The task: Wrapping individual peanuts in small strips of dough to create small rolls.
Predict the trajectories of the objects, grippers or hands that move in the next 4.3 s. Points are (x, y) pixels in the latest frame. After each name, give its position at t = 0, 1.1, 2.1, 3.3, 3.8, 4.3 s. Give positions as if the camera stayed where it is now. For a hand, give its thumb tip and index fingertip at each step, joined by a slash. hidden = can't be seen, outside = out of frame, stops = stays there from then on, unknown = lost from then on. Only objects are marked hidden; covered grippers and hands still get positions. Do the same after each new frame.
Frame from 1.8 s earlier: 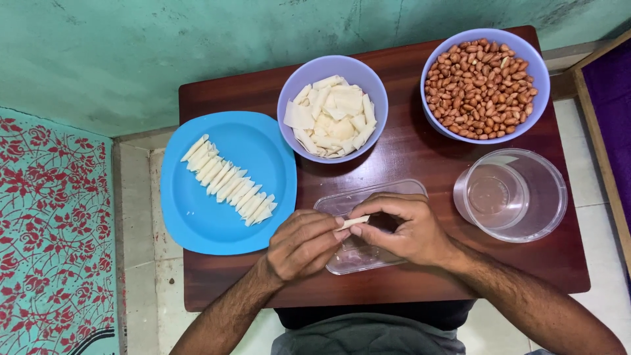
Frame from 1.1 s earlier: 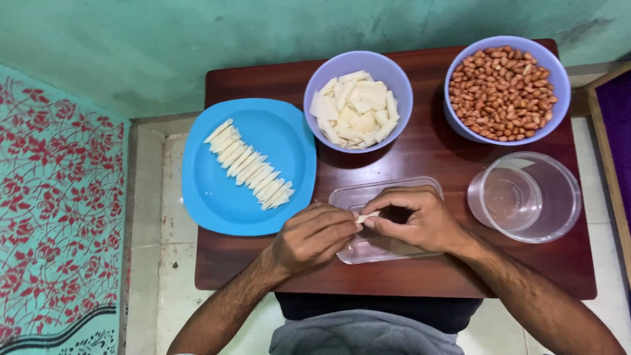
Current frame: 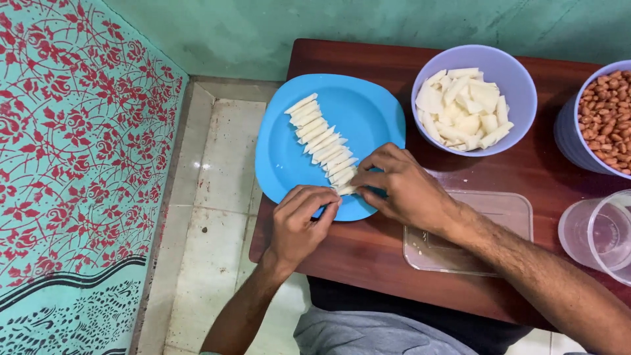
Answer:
small rolled dough stick: (346, 189) (364, 190) stops
thin square dough strip: hidden hidden (512, 90) (508, 173) (504, 208) (485, 187)
left hand: (337, 195)/(338, 201) (369, 213)/(362, 197) (492, 97)/(500, 88) (509, 151)/(512, 143) (505, 200)/(500, 174) (485, 171)/(484, 164)
right hand: (359, 190)/(356, 187) (487, 144)/(483, 132) (529, 88)/(516, 84) (520, 167)/(516, 155) (505, 204)/(499, 191) (496, 202)/(488, 188)

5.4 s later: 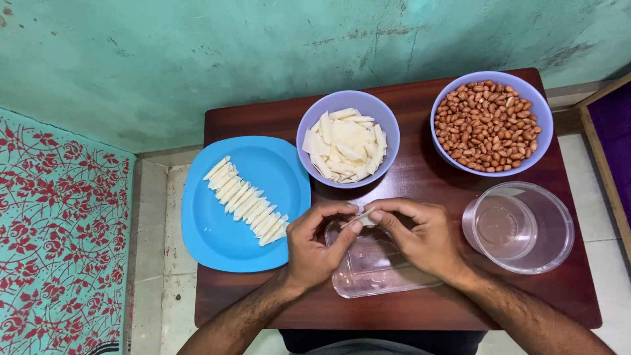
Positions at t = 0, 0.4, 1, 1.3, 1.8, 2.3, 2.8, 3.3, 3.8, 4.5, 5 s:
thin square dough strip: (364, 219) (364, 221) (354, 232) (359, 233) (361, 232) (363, 237) (361, 238) (366, 238) (366, 237) (363, 235) (366, 232)
left hand: (361, 221)/(353, 210) (365, 223)/(363, 216) (356, 218)/(353, 208) (359, 221)/(354, 210) (363, 228)/(359, 214) (362, 228)/(359, 218) (359, 226)/(357, 213) (362, 231)/(359, 220) (361, 227)/(358, 215) (356, 222)/(355, 226) (349, 212)/(360, 221)
right hand: (369, 214)/(363, 209) (370, 220)/(360, 219) (364, 221)/(358, 212) (365, 221)/(362, 202) (368, 219)/(362, 210) (368, 224)/(360, 219) (369, 227)/(360, 220) (368, 230)/(365, 222) (365, 223)/(360, 221) (368, 222)/(362, 217) (371, 212)/(364, 214)

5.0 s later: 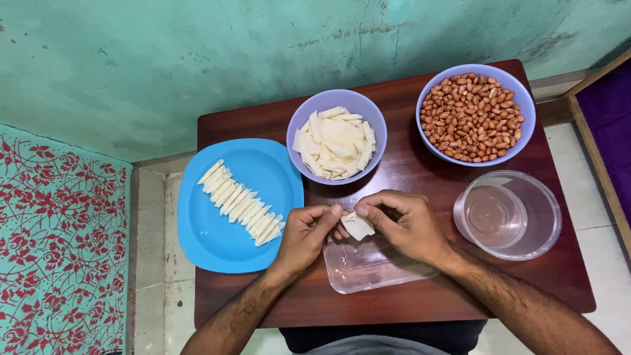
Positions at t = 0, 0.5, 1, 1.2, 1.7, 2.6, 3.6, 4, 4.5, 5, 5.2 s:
thin square dough strip: (357, 226) (360, 227) (361, 231) (360, 234) (363, 228) (354, 212) (351, 216) (349, 212) (346, 227) (355, 234) (362, 237)
left hand: (339, 207)/(351, 216) (345, 209)/(355, 222) (355, 222)/(354, 221) (356, 223)/(354, 222) (350, 215)/(356, 211) (345, 209)/(347, 212) (349, 213)/(347, 212) (347, 216)/(347, 214) (345, 216)/(346, 216) (352, 222)/(352, 216) (359, 231)/(359, 211)
right hand: (360, 206)/(354, 208) (360, 208)/(353, 208) (357, 212)/(351, 210) (355, 215)/(349, 213) (360, 205)/(354, 208) (358, 218)/(353, 196) (353, 223)/(352, 218) (354, 224)/(355, 220) (351, 241)/(350, 233) (355, 234)/(353, 232) (364, 239)/(358, 231)

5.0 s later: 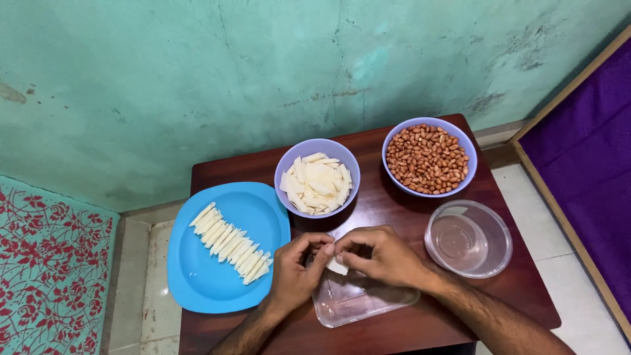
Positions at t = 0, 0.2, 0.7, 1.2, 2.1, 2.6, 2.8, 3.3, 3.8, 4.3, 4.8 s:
thin square dough strip: (337, 263) (344, 267) (368, 277) stops
single reddish peanut: hidden hidden hidden hidden hidden hidden hidden hidden hidden (433, 149) (382, 240)
left hand: (332, 247)/(333, 242) (339, 256)/(338, 238) (362, 283)/(356, 273) (391, 255)/(387, 245) (427, 165)/(424, 164) (419, 168)/(417, 165) (423, 167)/(421, 158) (414, 176)/(414, 167) (420, 162)/(426, 153) (435, 160)/(430, 151) (382, 244)/(377, 240)
right hand: (336, 258)/(334, 257) (344, 265)/(339, 258) (387, 272)/(383, 262) (450, 187)/(439, 168) (446, 142)/(436, 142) (456, 152)/(439, 151) (458, 155)/(440, 153) (439, 174)/(437, 169) (453, 149)/(441, 146) (432, 151)/(433, 142) (388, 247)/(381, 238)

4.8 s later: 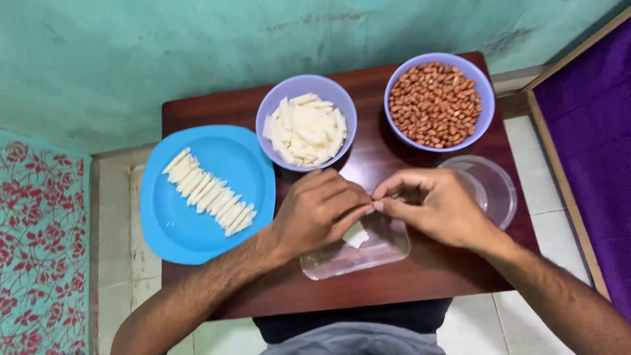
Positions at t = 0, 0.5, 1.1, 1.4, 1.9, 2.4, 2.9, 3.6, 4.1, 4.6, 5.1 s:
thin square dough strip: (356, 235) (347, 229) (344, 226) (344, 225) (345, 223) (345, 222) (345, 223) (346, 223) stops
left hand: (374, 208)/(368, 203) (343, 242)/(340, 240) (336, 238)/(336, 239) (338, 239)/(336, 238) (339, 240)/(340, 238) (342, 237)/(337, 242) (343, 239)/(337, 243) (343, 239)/(339, 241) (345, 235)/(339, 237) stops
right hand: (380, 210)/(373, 200) (358, 243)/(351, 239) (349, 238)/(347, 236) (347, 238)/(344, 237) (348, 242)/(350, 241) (347, 242)/(349, 241) (349, 241)/(350, 241) (351, 242)/(352, 237) (351, 236)/(351, 238) (349, 237)/(351, 240) (349, 234)/(354, 233)

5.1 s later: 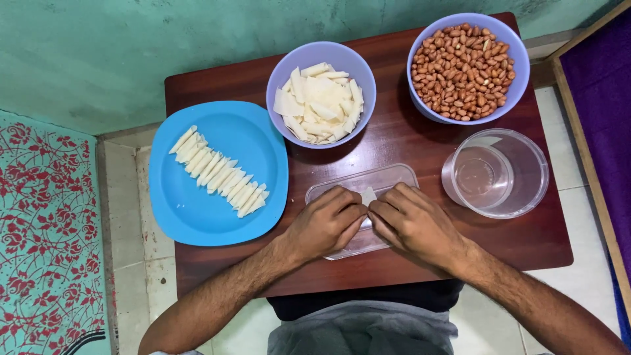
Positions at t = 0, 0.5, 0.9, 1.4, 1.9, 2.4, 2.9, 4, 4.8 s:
thin square dough strip: (368, 197) (368, 195) (368, 200) (371, 201) (368, 204) (371, 211) (371, 206) (368, 215) (370, 218)

